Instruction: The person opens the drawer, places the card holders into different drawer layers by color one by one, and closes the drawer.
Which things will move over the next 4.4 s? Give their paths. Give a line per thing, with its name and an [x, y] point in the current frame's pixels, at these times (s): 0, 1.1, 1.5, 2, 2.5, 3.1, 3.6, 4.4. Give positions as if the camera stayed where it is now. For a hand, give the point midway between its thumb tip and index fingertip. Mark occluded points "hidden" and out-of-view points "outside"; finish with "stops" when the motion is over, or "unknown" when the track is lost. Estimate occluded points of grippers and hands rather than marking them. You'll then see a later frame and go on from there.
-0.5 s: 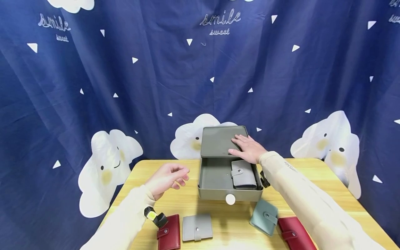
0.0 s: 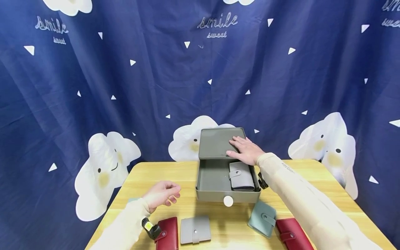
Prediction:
left hand: [180, 190] [188, 201] [189, 202] [196, 211] [195, 230] stops

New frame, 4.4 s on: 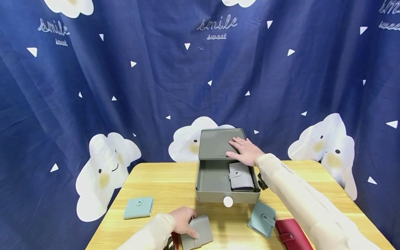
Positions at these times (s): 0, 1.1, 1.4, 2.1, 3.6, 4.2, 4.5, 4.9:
gray card holder: [197, 233] [195, 226] [190, 221] [181, 211] [176, 180] [191, 177] [200, 177] [209, 174]
left hand: [195, 231] [191, 222] [187, 217] [177, 208] [171, 178] [186, 174] [196, 174] [205, 172]

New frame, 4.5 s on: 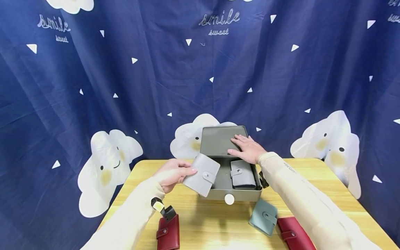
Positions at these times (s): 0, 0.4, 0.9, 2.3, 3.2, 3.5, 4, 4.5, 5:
gray card holder: [201, 175] [210, 172] [216, 171] [221, 174] stops
left hand: [197, 172] [206, 170] [211, 167] [213, 173] [212, 175] [212, 175] [214, 173] [211, 170] [212, 177]

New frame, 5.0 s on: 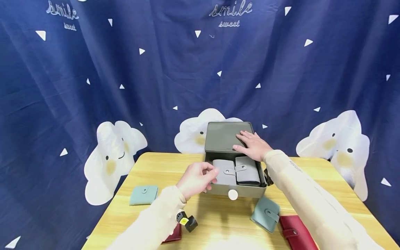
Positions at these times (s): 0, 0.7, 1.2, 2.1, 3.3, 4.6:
dark gray drawer with white knob: [233, 177] [233, 177] [233, 177] [233, 177] [234, 175] [233, 169]
left hand: [218, 174] [224, 192] [230, 203] [235, 199] [236, 195] [236, 182]

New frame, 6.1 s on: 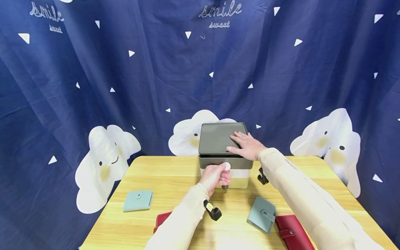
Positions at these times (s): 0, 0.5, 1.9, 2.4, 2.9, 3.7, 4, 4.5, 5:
left hand: [228, 169] [228, 166] [218, 163] [212, 144] [215, 140] unknown

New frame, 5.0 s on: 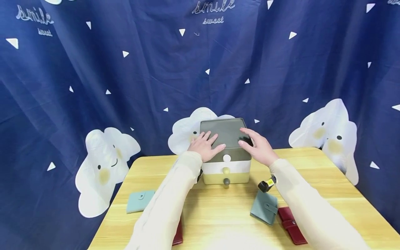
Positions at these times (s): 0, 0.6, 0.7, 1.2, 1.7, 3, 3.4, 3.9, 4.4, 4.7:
white drawer with yellow knob: [226, 167] [226, 167] [226, 167] [226, 167] [227, 168] [226, 169] [227, 172] [227, 176] [229, 179] [229, 179]
right hand: [239, 136] [247, 159] [245, 164] [233, 176] [225, 173] [223, 174] [223, 180] [224, 187] [226, 193] [227, 195]

